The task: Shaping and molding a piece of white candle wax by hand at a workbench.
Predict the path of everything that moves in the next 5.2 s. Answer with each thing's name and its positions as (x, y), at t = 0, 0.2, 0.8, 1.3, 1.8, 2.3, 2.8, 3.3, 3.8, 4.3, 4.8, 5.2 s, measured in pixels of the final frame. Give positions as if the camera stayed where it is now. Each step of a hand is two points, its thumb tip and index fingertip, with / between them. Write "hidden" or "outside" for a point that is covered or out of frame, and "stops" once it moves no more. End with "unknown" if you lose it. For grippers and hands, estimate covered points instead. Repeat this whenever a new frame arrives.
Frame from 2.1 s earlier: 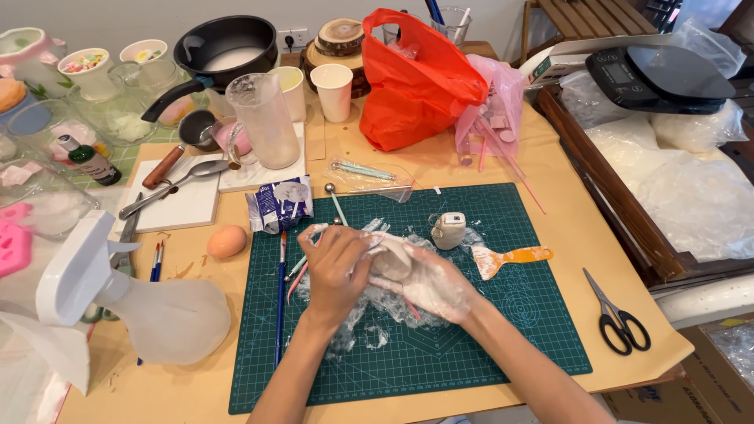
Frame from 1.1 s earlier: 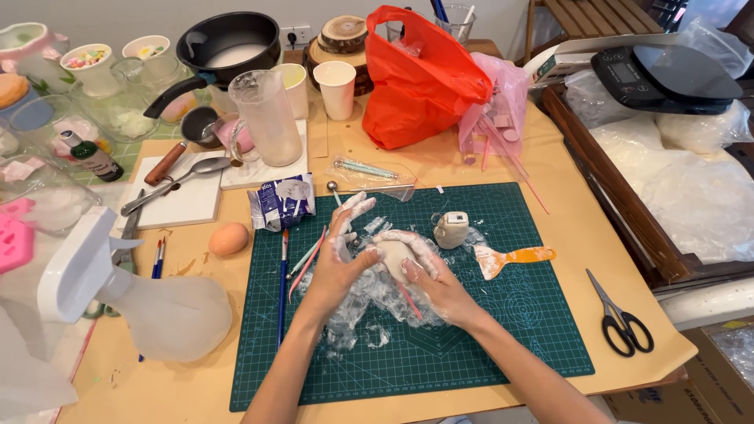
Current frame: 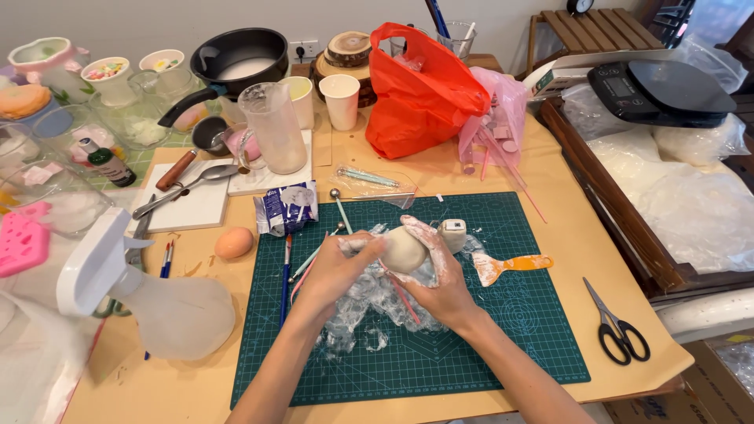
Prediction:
small off-white bowl-shaped wax piece: (403, 250) (401, 251) (413, 240) (413, 238) (417, 239) (462, 251) (493, 198) (468, 198) (467, 199) (477, 188) (424, 234) (418, 234)
left hand: (386, 243)/(389, 257) (385, 237)/(387, 252) (395, 254)/(391, 231) (428, 306)/(421, 247) (427, 291)/(414, 240) (436, 308)/(430, 253) (395, 247)/(385, 212) (378, 240)/(372, 214) (386, 247)/(381, 222) (394, 253)/(387, 229) (435, 281)/(424, 236) (422, 280)/(410, 241)
right hand: (392, 276)/(408, 226) (393, 279)/(405, 231) (448, 223)/(404, 220) (438, 229)/(394, 227) (442, 228)/(404, 221) (483, 225)/(444, 226) (483, 193)/(474, 188) (465, 196)/(453, 189) (463, 199)/(451, 190) (494, 163)/(466, 163) (444, 207)/(406, 217) (442, 211)/(407, 219)

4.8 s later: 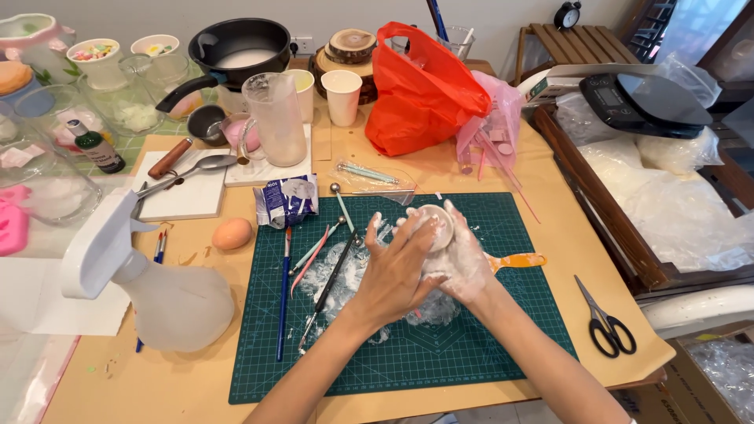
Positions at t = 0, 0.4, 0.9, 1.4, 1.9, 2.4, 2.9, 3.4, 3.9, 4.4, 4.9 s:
small off-white bowl-shaped wax piece: (432, 228) (426, 228) (429, 227) (440, 229) (438, 226) (418, 238) (421, 235) (410, 238) (398, 259) stops
left hand: (444, 275)/(436, 230) (432, 274)/(421, 234) (436, 274)/(427, 232) (433, 280)/(427, 238) (448, 294)/(443, 250) (433, 300)/(438, 263) (431, 269)/(424, 231) (397, 237)/(382, 202) (387, 249)/(377, 220) (384, 257)/(377, 223) (382, 256)/(376, 224)
right hand: (451, 203)/(413, 212) (449, 207)/(414, 214) (455, 209)/(415, 213) (468, 211)/(428, 204) (470, 214)/(430, 203) (443, 231)/(404, 232) (445, 230)/(414, 221) (427, 241)/(403, 229) (415, 251)/(396, 250) (401, 281)/(396, 258) (403, 279)/(395, 257)

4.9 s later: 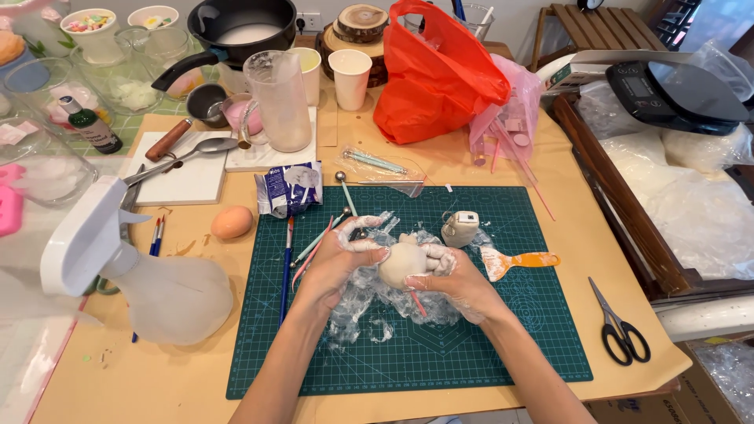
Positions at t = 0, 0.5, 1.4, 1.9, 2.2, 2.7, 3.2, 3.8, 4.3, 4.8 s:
small off-white bowl-shaped wax piece: (403, 264) (403, 261) (401, 252) (401, 249) (404, 247) (412, 263) (409, 264) (414, 251) (396, 243) (396, 240)
translucent spray bottle with white trigger: (151, 279) (151, 279) (151, 279) (151, 279) (151, 279) (151, 279) (151, 279) (151, 279) (209, 295) (270, 308)
left hand: (388, 256)/(382, 222) (389, 247)/(381, 222) (391, 250)/(378, 218) (385, 243)/(375, 215) (396, 255)/(384, 217) (408, 273)/(406, 224) (408, 304)/(427, 283) (180, 276)/(48, 246) (270, 261)/(268, 215) (338, 298)/(330, 287)
right hand: (408, 282)/(401, 257) (410, 277)/(401, 250) (424, 251)/(403, 244) (423, 249)/(403, 241) (428, 246)/(408, 237) (432, 240)/(399, 235) (426, 242)/(406, 241) (438, 233)/(409, 234) (423, 228)/(397, 226) (422, 226)/(393, 228)

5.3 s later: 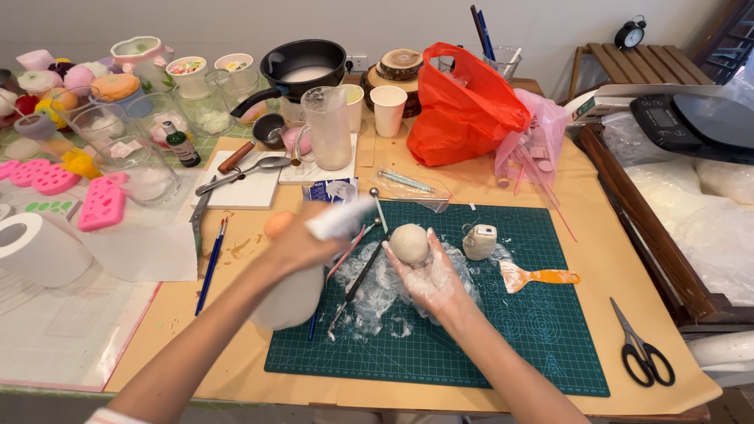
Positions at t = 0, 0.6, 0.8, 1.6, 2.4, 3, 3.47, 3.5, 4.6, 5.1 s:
small off-white bowl-shaped wax piece: (409, 244) (415, 238) (409, 241) (423, 248) (424, 242) (427, 244) (426, 244) (426, 245) (430, 241) (422, 249)
translucent spray bottle with white trigger: (298, 274) (221, 257) stops
left hand: (347, 248)/(353, 234) (259, 281)/(196, 255) (396, 286)/(367, 228) (416, 254)/(392, 197) (428, 277)/(423, 208) (418, 239)/(425, 212) (405, 225)/(412, 198) (404, 225)/(411, 198) (414, 232)/(409, 222) (412, 235)/(408, 227)
right hand: (433, 230)/(411, 232) (435, 221)/(412, 226) (429, 224)/(408, 228) (444, 227)/(411, 216) (446, 231)/(414, 225) (452, 226)/(421, 227) (437, 242)/(419, 232) (437, 243)/(421, 233) (451, 229)/(425, 224) (445, 238)/(426, 237)

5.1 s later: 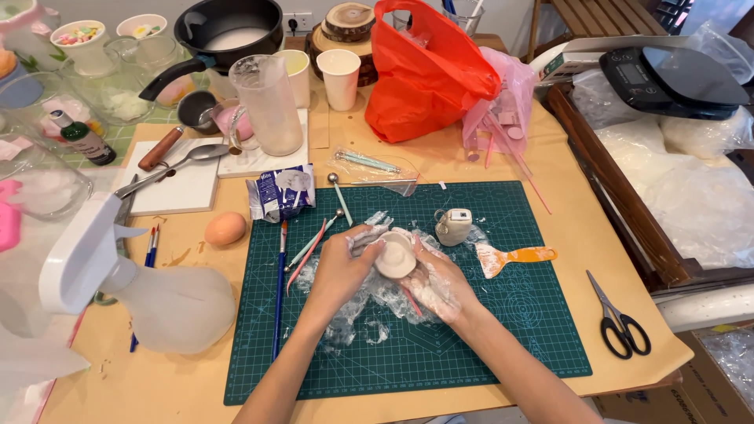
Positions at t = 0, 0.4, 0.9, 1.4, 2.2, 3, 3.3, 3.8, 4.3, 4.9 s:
left hand: (382, 242)/(378, 231) (368, 244)/(371, 237) (381, 247)/(374, 236) (377, 238)/(373, 231) (389, 241)/(385, 233) (389, 243)/(378, 226) (396, 244)/(386, 225) (377, 256)/(372, 246) (366, 241)/(369, 238) (383, 234)/(385, 232)
right hand: (418, 239)/(397, 238) (405, 249)/(391, 247) (404, 254)/(388, 247) (417, 248)/(401, 228) (412, 251)/(394, 242) (411, 248)/(393, 247) (413, 248)/(394, 247) (429, 240)/(409, 228) (415, 254)/(399, 237) (418, 241)/(387, 240)

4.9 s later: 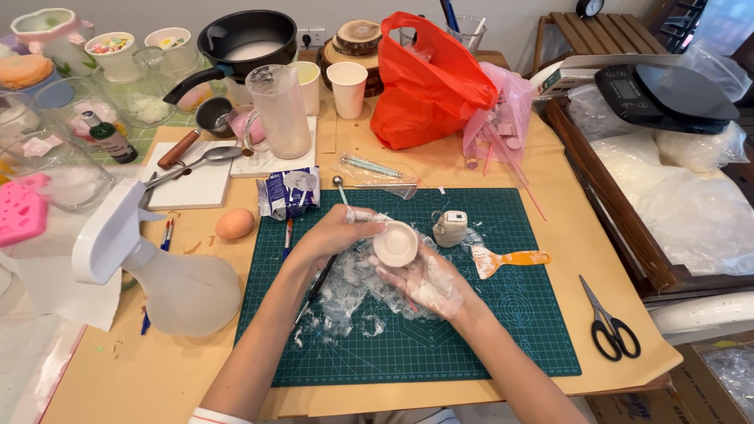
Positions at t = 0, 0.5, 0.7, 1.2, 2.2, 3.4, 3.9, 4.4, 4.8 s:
small off-white bowl-shaped wax piece: (396, 244) (397, 235) (396, 228) (400, 236) (413, 234) (400, 251) (401, 247) (403, 243) (407, 241)
left hand: (383, 228)/(386, 227) (409, 257)/(401, 204) (409, 248)/(402, 199) (412, 221)/(409, 192) (410, 222)/(410, 205) (403, 237)/(415, 216) (419, 234)/(411, 186) (416, 226)/(403, 180) (425, 234)/(413, 183)
right hand: (417, 236)/(388, 235) (418, 237)/(403, 223) (423, 235)/(406, 225) (422, 235)/(403, 224) (436, 229)/(406, 224) (419, 233)/(390, 232) (422, 231)/(395, 230) stops

